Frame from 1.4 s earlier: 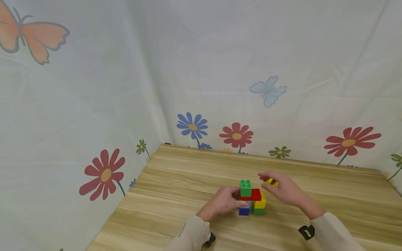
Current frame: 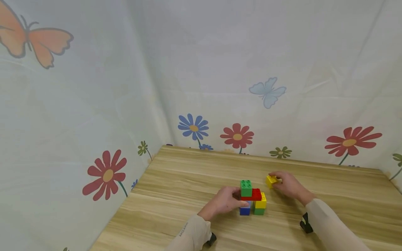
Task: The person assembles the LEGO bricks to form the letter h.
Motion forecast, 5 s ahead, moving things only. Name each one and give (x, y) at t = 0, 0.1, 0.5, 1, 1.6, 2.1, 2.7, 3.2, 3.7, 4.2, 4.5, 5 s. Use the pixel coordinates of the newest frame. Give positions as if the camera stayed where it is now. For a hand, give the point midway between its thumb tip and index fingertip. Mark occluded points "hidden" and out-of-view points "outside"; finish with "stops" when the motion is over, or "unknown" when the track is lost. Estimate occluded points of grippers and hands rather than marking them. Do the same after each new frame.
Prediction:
yellow square LEGO brick: (273, 181) (273, 182) (272, 183) (272, 184) (270, 180) (265, 176) (254, 177) (249, 178) stops
right hand: (265, 178) (265, 178) (265, 180) (265, 181) (262, 178) (257, 174) (247, 175) (242, 176) stops

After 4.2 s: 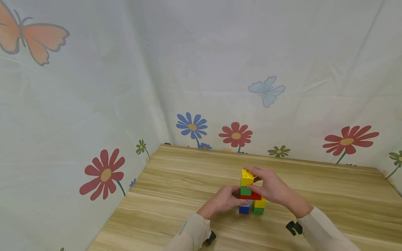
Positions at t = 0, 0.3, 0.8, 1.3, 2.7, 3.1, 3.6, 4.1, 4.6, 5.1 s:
right hand: (240, 177) (240, 177) (240, 177) (241, 177) (240, 177) (239, 177) (239, 178) (239, 177) (245, 179) (252, 191)

